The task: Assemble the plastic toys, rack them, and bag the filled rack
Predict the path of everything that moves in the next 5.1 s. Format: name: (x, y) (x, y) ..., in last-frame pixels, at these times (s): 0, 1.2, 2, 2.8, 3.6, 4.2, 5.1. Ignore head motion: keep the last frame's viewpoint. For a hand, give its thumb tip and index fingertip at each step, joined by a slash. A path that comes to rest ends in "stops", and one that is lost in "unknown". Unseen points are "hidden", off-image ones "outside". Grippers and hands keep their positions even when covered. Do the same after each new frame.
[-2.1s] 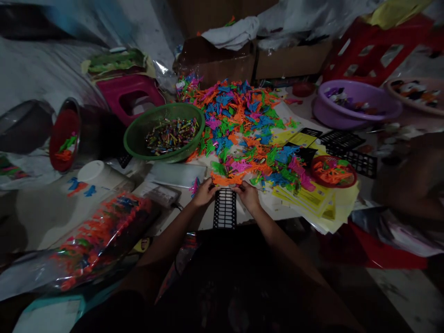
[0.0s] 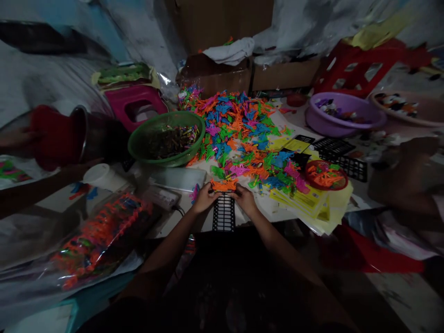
blue toy gun with pink tip: (195, 192) (195, 192) (195, 192) (196, 191) (198, 190) (209, 192) (218, 187)
left hand: (221, 193)/(219, 183) (222, 186)/(222, 186) (223, 190)/(223, 189) (203, 194)/(198, 197) (198, 196)/(196, 193) (207, 201)/(206, 195) (219, 191)/(216, 190)
right hand: (229, 191)/(230, 189) (232, 187)/(233, 192) (231, 191)/(231, 191) (251, 178)/(256, 179) (257, 182)/(257, 184) (257, 182)/(259, 182) (237, 192)/(237, 191)

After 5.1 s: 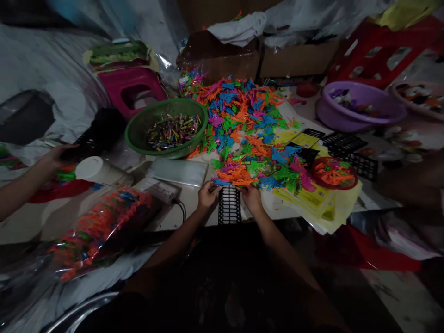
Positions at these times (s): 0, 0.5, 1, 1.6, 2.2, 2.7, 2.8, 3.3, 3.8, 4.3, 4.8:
left hand: (221, 186)/(217, 185) (221, 184)/(218, 183) (221, 183)/(218, 185) (222, 184)/(220, 186) (215, 185)/(218, 178) (221, 173)/(222, 175) (219, 172)/(220, 175) (219, 171)/(218, 174) (218, 169)/(220, 169) (208, 170)/(210, 170) (223, 192)/(220, 185)
right hand: (240, 188)/(239, 186) (237, 185)/(239, 184) (237, 185)/(238, 181) (236, 185)/(238, 182) (240, 193)/(239, 192) (239, 169)/(236, 171) (238, 169)/(235, 172) (241, 173)/(236, 175) (244, 170)/(239, 171) (268, 171)/(265, 174) (251, 182)/(251, 177)

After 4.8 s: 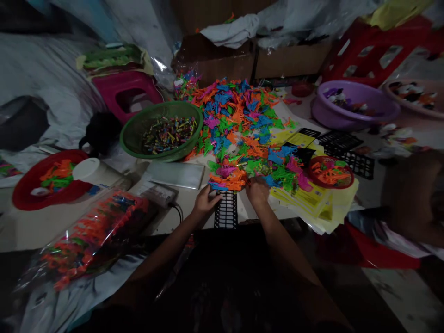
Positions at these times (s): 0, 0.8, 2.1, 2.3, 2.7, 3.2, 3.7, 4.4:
orange plastic toy gun: hidden hidden (258, 179) (266, 193) (245, 216) (212, 212) (212, 197) (216, 190)
green plastic toy gun: hidden hidden hidden hidden hidden (247, 173) (247, 192) (237, 191)
left hand: (220, 194)/(217, 186) (222, 185)/(219, 180) (225, 213)/(230, 207) (235, 210)/(239, 198) (237, 223)/(238, 220) (212, 214)/(212, 211) (213, 199)/(212, 197) (216, 196)/(214, 195)
right hand: (248, 182)/(248, 178) (235, 187)/(239, 184) (267, 182)/(266, 178) (276, 193)/(272, 191) (241, 190)/(236, 190) (249, 174)/(250, 177) (238, 195)/(236, 191) (237, 195)/(235, 193)

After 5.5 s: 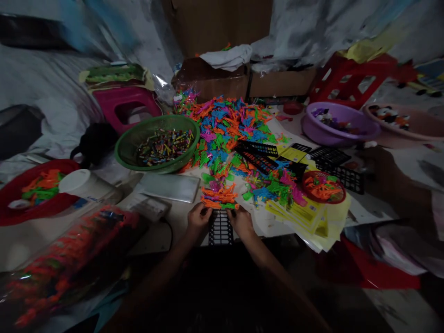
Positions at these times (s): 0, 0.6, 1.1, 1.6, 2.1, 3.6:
blue plastic toy gun: hidden hidden hidden hidden (262, 184) (200, 208)
left hand: (210, 208)/(209, 210) (211, 220)/(208, 214) (216, 224)/(220, 220) (216, 223)/(220, 219) (222, 229)/(223, 219) (207, 213)/(205, 212)
right hand: (228, 207)/(228, 205) (258, 188)/(257, 185) (257, 164)/(269, 152) (260, 157)/(264, 155) (256, 201)/(254, 200) (261, 213)/(266, 217)

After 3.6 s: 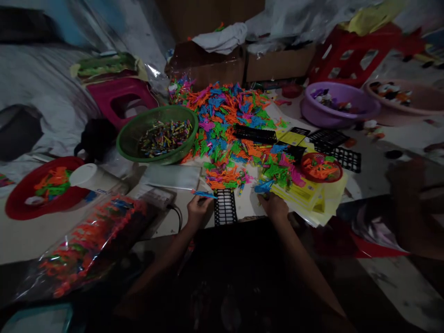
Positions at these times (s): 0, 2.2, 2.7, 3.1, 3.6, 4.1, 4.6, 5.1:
blue plastic toy gun: (204, 194) (217, 189) stops
blue plastic toy gun: (264, 187) (234, 188) (232, 190) stops
green toy gun with pink tip: hidden hidden hidden hidden (255, 179) (243, 220) (207, 206) (204, 202)
left hand: (211, 199)/(209, 198) (218, 193)/(214, 196) (217, 194)/(214, 196) (217, 195)/(214, 196) (226, 209)/(227, 204) (236, 224)/(238, 219) (215, 211)/(212, 209) (211, 204)/(208, 203)
right hand: (262, 196)/(267, 200) (233, 192)/(234, 196) (231, 192)/(231, 192) (234, 193)/(235, 195) (244, 186)/(245, 193) (257, 166)/(257, 167) (248, 180)/(249, 177) (250, 193)/(250, 193)

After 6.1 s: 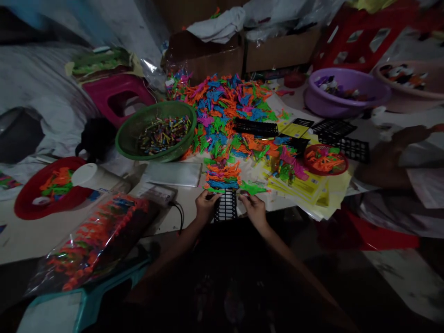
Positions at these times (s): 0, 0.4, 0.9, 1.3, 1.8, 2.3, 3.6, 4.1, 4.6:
green toy gun with pink tip: (215, 191) (217, 190) (218, 189) (219, 190) (219, 190) hidden (217, 208) (160, 171) (154, 169)
green toy gun with orange tip: (253, 189) (252, 197) (242, 190) (241, 191) (242, 187) (238, 212) hidden hidden (236, 210)
left hand: (220, 193)/(216, 195) (220, 193)/(215, 195) (220, 193)/(215, 196) (219, 193)/(215, 196) (219, 193)/(216, 197) (220, 195)/(218, 196) (219, 198)/(216, 199) (173, 177)/(170, 179) (210, 174)/(211, 175)
right hand: (243, 195)/(241, 196) (241, 197)/(237, 193) (237, 195)/(236, 195) (236, 194)/(235, 192) (235, 191)/(235, 192) (230, 206)/(226, 201) (219, 211)/(215, 206) unknown

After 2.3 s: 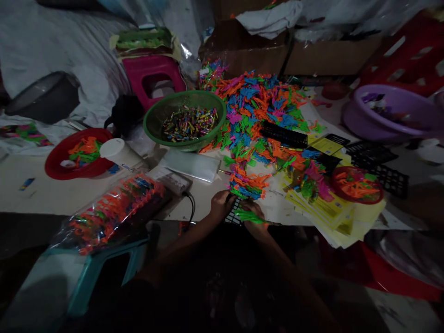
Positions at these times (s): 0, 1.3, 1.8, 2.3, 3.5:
green toy gun with pink tip: hidden (232, 210) (181, 160) (175, 156) (175, 156)
green toy gun with orange tip: (250, 217) hidden hidden (248, 215) (265, 194)
pink plastic toy gun: hidden hidden hidden (225, 171) (229, 195)
left hand: (235, 196)/(232, 197) (234, 199)/(230, 199) (192, 168)/(188, 170) (228, 173)/(229, 174) (233, 198)/(234, 196)
right hand: (244, 210)/(240, 204) (230, 212)/(227, 206) unknown

